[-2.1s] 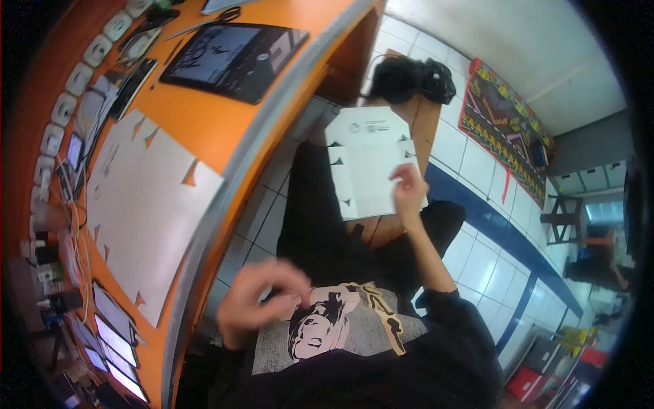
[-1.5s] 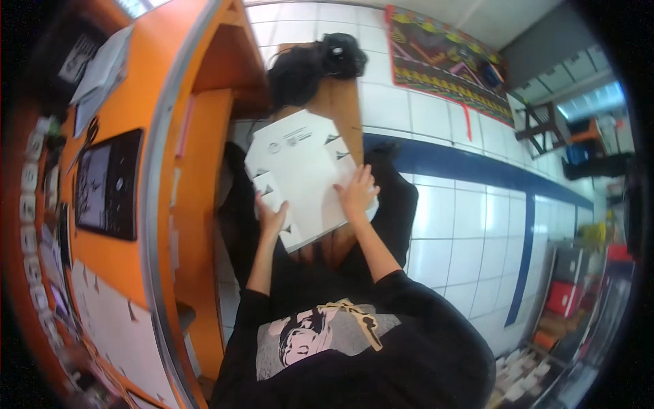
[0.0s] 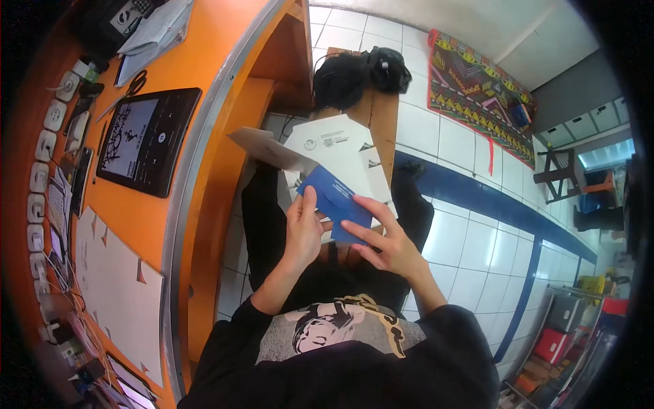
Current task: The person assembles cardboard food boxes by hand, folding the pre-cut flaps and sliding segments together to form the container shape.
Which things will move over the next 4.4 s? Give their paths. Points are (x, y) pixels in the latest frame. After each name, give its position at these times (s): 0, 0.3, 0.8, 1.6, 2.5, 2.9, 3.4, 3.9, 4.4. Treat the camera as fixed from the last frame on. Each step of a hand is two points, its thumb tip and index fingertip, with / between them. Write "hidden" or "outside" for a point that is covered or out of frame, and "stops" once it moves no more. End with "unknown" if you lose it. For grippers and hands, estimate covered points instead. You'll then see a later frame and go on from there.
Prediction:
blue and white cardboard food box: (319, 186) (325, 189) (328, 201) (343, 270) (351, 218) (358, 257) (356, 275) (337, 202) (329, 191)
left hand: (305, 186)/(325, 186) (323, 196)/(342, 193) (352, 218)/(353, 211) (359, 304)/(368, 290) (356, 268)/(358, 254) (355, 270)/(360, 263) (360, 273)/(366, 270) (335, 199)/(334, 185) (341, 213)/(335, 184)
right hand: (355, 249)/(344, 226) (350, 231)/(345, 212) (361, 234)/(374, 201) (367, 292)/(361, 278) (404, 193)/(428, 173) (395, 253)/(396, 245) (376, 262)/(372, 250) (345, 252)/(350, 233) (366, 234)/(368, 219)

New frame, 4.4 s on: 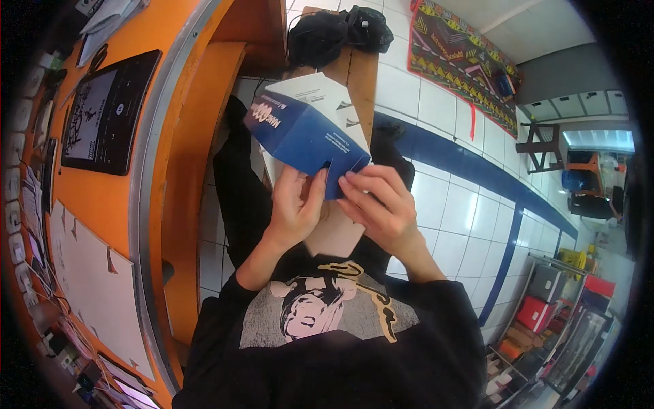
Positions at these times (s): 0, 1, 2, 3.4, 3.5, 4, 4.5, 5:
blue and white cardboard food box: (309, 148) (299, 151) (499, 21) (479, 60) stops
blue and white cardboard food box: (329, 100) (329, 100) (329, 100) (320, 142) (328, 148) (330, 216) (319, 196) (302, 164)
left hand: (323, 174)/(315, 141) (344, 194)/(344, 182) (246, 130)/(238, 113) (295, 171)/(294, 166) (291, 171)/(291, 166) (267, 169)/(265, 152) (277, 174)/(291, 158) (315, 178)/(301, 150)
right hand: (351, 196)/(353, 179) (337, 204)/(350, 161) (479, 94)/(474, 96) (349, 140)/(354, 132) (351, 135)/(352, 131) (370, 294)/(383, 282) (330, 251)/(330, 233) (325, 201)/(323, 178)

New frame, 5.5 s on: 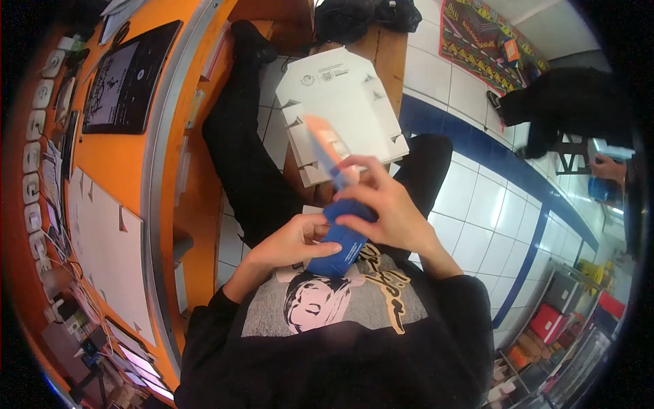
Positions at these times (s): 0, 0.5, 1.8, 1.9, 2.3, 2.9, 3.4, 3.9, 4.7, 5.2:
blue and white cardboard food box: (339, 220) (470, 151) outside (269, 19) (334, 41) outside outside outside outside outside
left hand: (339, 250)/(347, 229) (350, 165)/(345, 144) (342, 131)/(353, 149) (351, 127)/(360, 148) (385, 133)/(389, 135) (330, 34)/(332, 31) (349, 60)/(342, 38) (381, 94)/(380, 69) (349, 45)/(338, 34) (299, 38)/(300, 34)
right hand: (347, 221)/(345, 203) (347, 228)/(359, 168) (356, 98)/(357, 80) (366, 104)/(368, 85) (401, 122)/(397, 109) (361, 89)/(380, 49) (381, 86)/(371, 59) (378, 89)/(389, 41) (426, 90)/(417, 86) (381, 104)/(411, 90)

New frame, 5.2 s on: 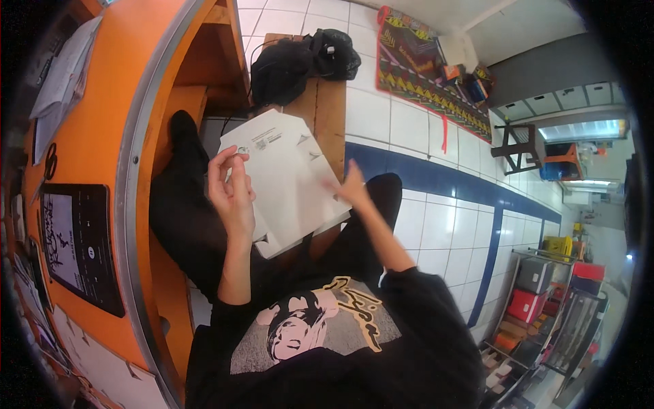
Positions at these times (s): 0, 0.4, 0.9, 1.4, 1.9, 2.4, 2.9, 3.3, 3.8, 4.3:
blue and white cardboard food box: (458, 51) (447, 65) stops
blue and white cardboard food box: (286, 182) (274, 180) (240, 212) (231, 215) (242, 203) (288, 262) (304, 259) (336, 222) (325, 246) (328, 267)
left hand: (236, 161)/(236, 149) (298, 181)/(291, 179) (249, 166)/(256, 161) (258, 176)/(278, 172) (275, 193)/(288, 179) (314, 285)/(321, 268) (314, 283)/(311, 257) (300, 288)/(297, 223) (332, 263)/(334, 252) (330, 264)/(332, 262)
right hand: (324, 183)/(352, 159) (324, 189)/(326, 181) (325, 257)/(321, 217) (308, 232)/(294, 209) (306, 216)/(294, 196) (317, 245)/(311, 219) (323, 292)/(312, 262) (418, 184)/(404, 169) (357, 245)/(357, 234) (344, 259)/(338, 246)

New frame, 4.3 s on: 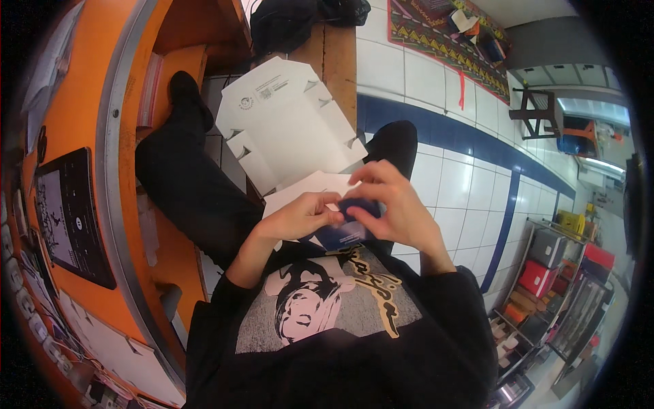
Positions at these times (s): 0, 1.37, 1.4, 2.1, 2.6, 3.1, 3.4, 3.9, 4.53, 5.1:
blue and white cardboard food box: (337, 217) (298, 144) (307, 146) (330, 138) (359, 147) (424, 29) (480, 2) (461, 29) stops
blue and white cardboard food box: (289, 125) (289, 125) (289, 125) (289, 125) (289, 125) (289, 125) (289, 125) (334, 120) (337, 114) (352, 162)
left hand: (343, 217)/(344, 215) (325, 169)/(316, 136) (325, 169)/(314, 135) (334, 165)/(321, 136) (302, 171)/(271, 116) (293, 117)/(269, 87) (237, 121)/(237, 109) (291, 129)/(284, 122) (236, 126)/(240, 116) (261, 135)/(264, 115)
right hand: (358, 210)/(352, 196) (353, 190)/(352, 175) (349, 190)/(351, 177) (348, 184)/(364, 158) (395, 167)/(397, 131) (485, 55)/(469, 58) (342, 116)/(371, 95) (309, 142)/(310, 134) (288, 192)/(287, 160) (304, 177)/(309, 157)

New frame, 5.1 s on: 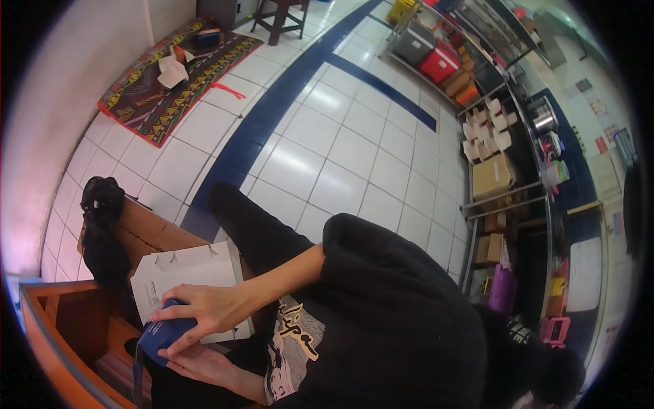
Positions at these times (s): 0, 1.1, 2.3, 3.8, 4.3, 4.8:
blue and white cardboard food box: (163, 337) (220, 332) (251, 305) (158, 328) (187, 317) (144, 284)
left hand: (160, 352)/(153, 336) (254, 335)/(237, 315) (245, 319)/(245, 315) (174, 328)/(158, 325) (205, 316)/(204, 316) (196, 311)/(182, 313)
right hand: (195, 338)/(172, 341) (260, 333)/(236, 325) (245, 308)/(238, 302) (214, 313)/(202, 309) (197, 316)/(171, 301) (190, 310)/(163, 301)

